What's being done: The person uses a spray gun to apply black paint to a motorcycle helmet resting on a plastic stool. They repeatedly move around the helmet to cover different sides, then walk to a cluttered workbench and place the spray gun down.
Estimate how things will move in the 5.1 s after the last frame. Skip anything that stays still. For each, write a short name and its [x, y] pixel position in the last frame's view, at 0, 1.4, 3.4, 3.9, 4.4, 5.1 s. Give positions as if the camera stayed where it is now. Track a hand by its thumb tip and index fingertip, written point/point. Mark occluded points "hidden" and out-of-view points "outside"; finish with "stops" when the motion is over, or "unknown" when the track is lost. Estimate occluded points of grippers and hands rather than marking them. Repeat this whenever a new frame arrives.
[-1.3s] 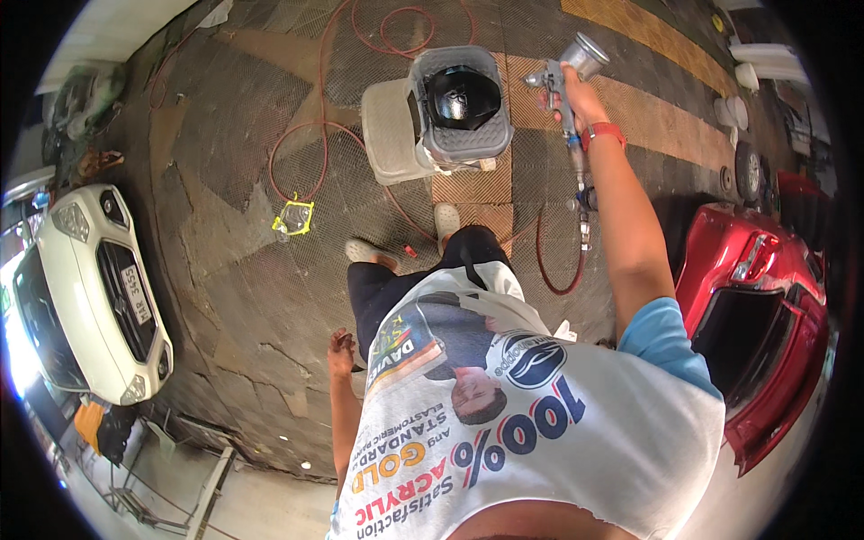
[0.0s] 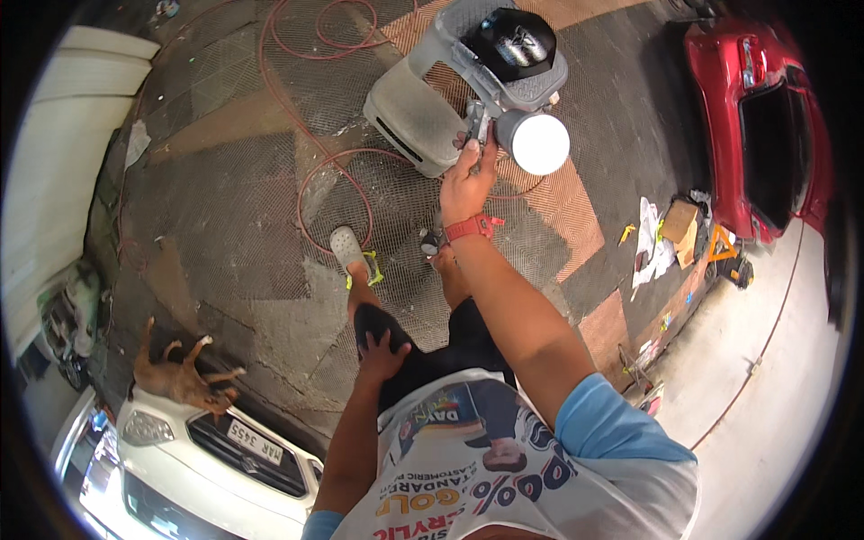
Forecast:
metal spray gun with white-lidded cup: [497, 135] [454, 117] [477, 115] [523, 165] [499, 99] [534, 155]
left hand: [410, 350]/[383, 328] [366, 348]/[349, 323] [379, 353]/[358, 330] [379, 343]/[358, 319] [379, 340]/[357, 317] [371, 338]/[351, 325]
right hand: [472, 144]/[487, 126] [435, 125]/[444, 107] [471, 114]/[457, 107] [519, 167]/[513, 152] [496, 108]/[473, 100] [524, 170]/[523, 152]

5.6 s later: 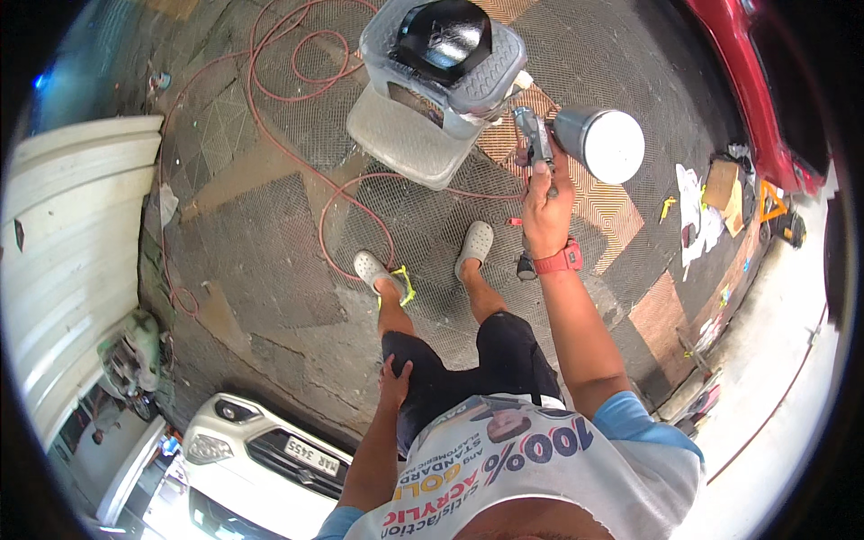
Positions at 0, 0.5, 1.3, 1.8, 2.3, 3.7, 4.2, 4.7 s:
metal spray gun with white-lidded cup: [556, 143] [473, 144] [475, 152] [539, 137] [598, 62] outside outside [377, 140]
left hand: [410, 363]/[389, 355] [421, 367]/[407, 362] [419, 367]/[407, 361] [420, 364]/[408, 358] [421, 363]/[408, 358] [382, 360]/[373, 355] [315, 332]/[314, 327] [244, 301]/[247, 298]
right hand: [536, 162]/[543, 135] [453, 164]/[463, 139] [465, 176]/[471, 151] [534, 156]/[529, 135] [598, 60]/[580, 71] outside/[450, 5] outside/[403, 3] [347, 139]/[377, 134]

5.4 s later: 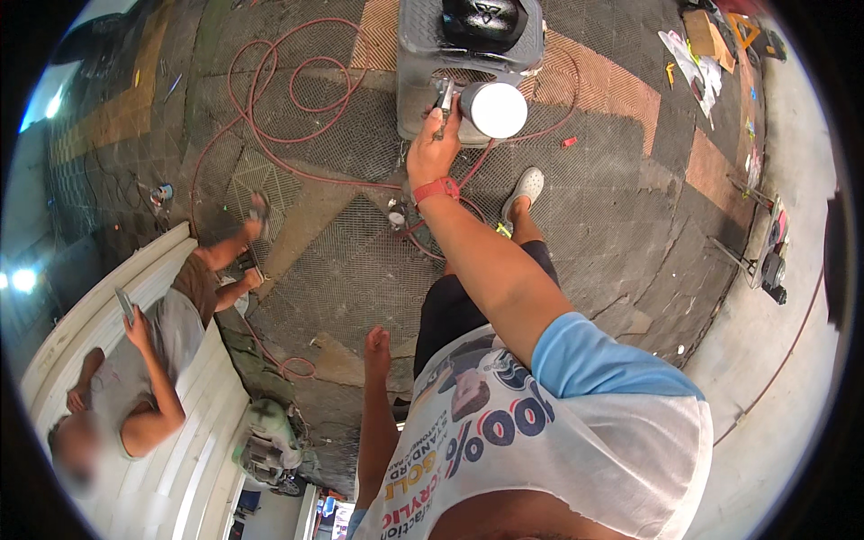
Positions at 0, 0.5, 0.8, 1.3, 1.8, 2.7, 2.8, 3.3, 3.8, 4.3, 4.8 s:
metal spray gun with white-lidded cup: [462, 105] [474, 112] [509, 111] [541, 115] [534, 84] [551, 102] [562, 107] [593, 53] [609, 9] outside outside
left hand: [386, 332]/[379, 326] [383, 324]/[376, 316] [384, 323]/[376, 315] [389, 316]/[381, 309] [390, 316]/[381, 309] [391, 319]/[378, 312] [395, 319]/[382, 312] [450, 295]/[431, 290] [465, 289]/[444, 284] [436, 335]/[422, 327] [354, 294]/[359, 293]
right hand: [435, 110]/[451, 95] [454, 124]/[467, 107] [492, 126]/[499, 115] [525, 125]/[531, 112] [521, 101]/[515, 91] [545, 122]/[548, 106] [554, 122]/[557, 110] [594, 69]/[584, 59] [613, 22]/[596, 34] outside outside

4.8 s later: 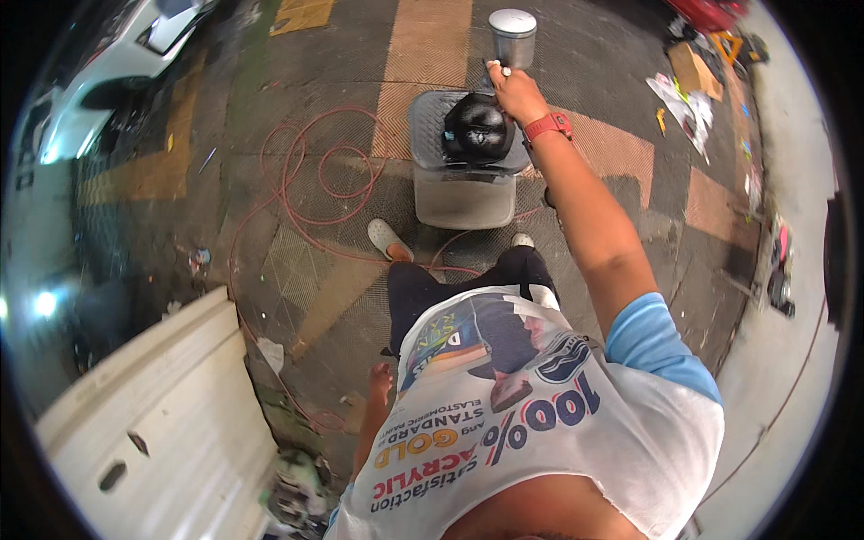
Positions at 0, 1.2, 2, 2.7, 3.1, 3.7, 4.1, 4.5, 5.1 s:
metal spray gun with white-lidded cup: [505, 57] [414, 112] [401, 189] [409, 182] [411, 159] [427, 137] [481, 110] [547, 168] [509, 171]
left hand: [385, 362]/[389, 361] [234, 271]/[237, 270] [236, 246]/[239, 242] [244, 271]/[247, 268] [247, 266]/[251, 263] [246, 262]/[249, 258] [246, 250]/[248, 245] [251, 263]/[253, 257] [266, 280]/[265, 272]
right hand: [489, 65]/[499, 91] [392, 119]/[412, 127] [382, 180]/[404, 185] [392, 172]/[418, 180] [392, 148]/[418, 154] [406, 127]/[430, 131] [480, 97]/[464, 112] [548, 152]/[527, 163] [497, 168]/[480, 179]

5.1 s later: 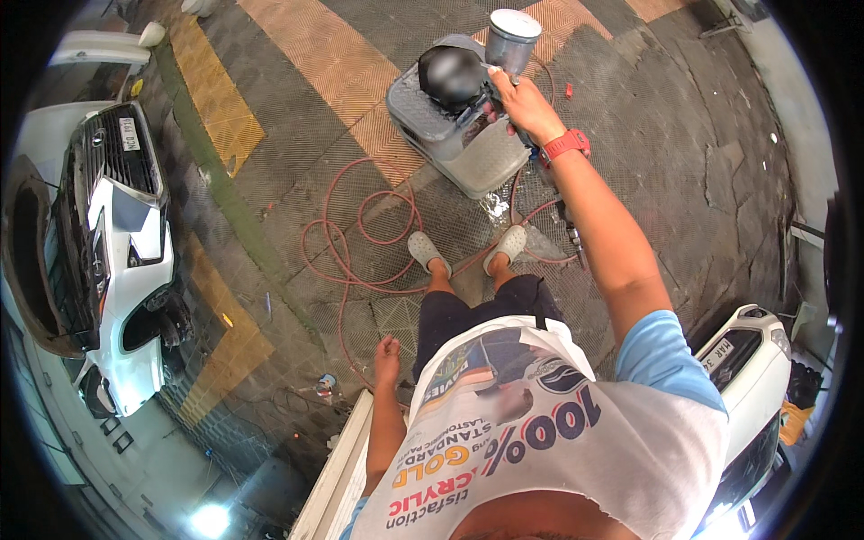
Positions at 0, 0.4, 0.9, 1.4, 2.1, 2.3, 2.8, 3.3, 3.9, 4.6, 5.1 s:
metal spray gun with white-lidded cup: [499, 65] [552, 72] [493, 134] [532, 140] [547, 66] [541, 58] [479, 24] outside [472, 20] [501, 72] [546, 74]
left hand: [396, 341]/[390, 337] [400, 352]/[394, 348] [401, 365]/[392, 360] [405, 372]/[393, 366] [410, 368]/[396, 360] [413, 368]/[399, 360] [419, 372]/[402, 366] [418, 375]/[406, 373] [414, 371]/[401, 365] stops
right hand: [490, 68]/[488, 92] [538, 76]/[532, 88] [488, 153]/[488, 137] [525, 155]/[523, 141] [546, 65]/[533, 80] [544, 52]/[529, 70] [478, 8]/[476, 35] [427, 4]/[437, 20] [457, 28]/[460, 49] [499, 82]/[494, 100] [540, 85]/[536, 87]

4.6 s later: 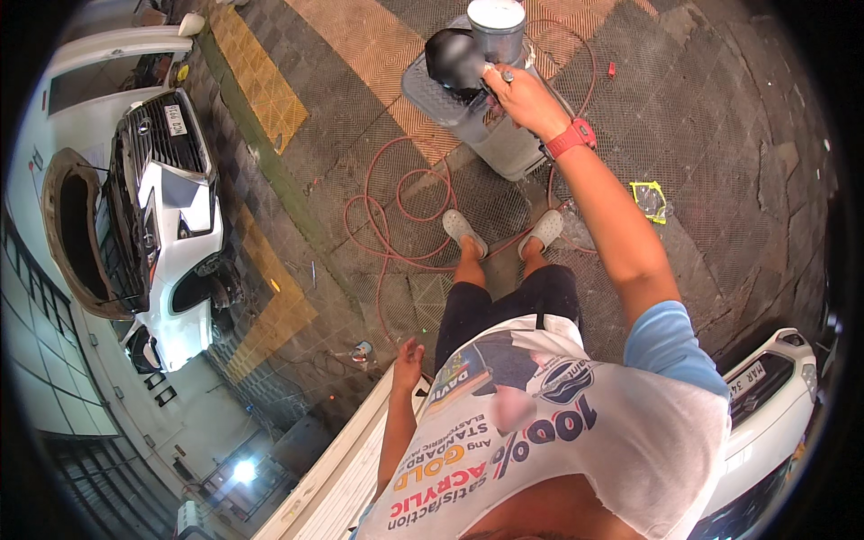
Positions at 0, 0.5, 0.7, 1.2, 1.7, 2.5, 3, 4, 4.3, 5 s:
metal spray gun with white-lidded cup: [491, 57] [551, 54] [536, 84] [543, 105] [557, 54] [475, 21] outside [717, 30] outside hidden
left hand: [421, 346]/[412, 339] [424, 350]/[415, 342] [422, 347]/[413, 338] [422, 346]/[410, 335] [426, 336]/[417, 327] [430, 241]/[426, 234] [429, 236]/[426, 235] [740, 54]/[709, 55] outside unknown
right hand: [484, 69]/[491, 86] [542, 67]/[544, 69] [530, 106]/[531, 96] [541, 124]/[541, 113] [557, 70]/[552, 72] [459, 32]/[482, 54] outside/[487, 12] [720, 56]/[713, 41] [704, 11]/outside outside

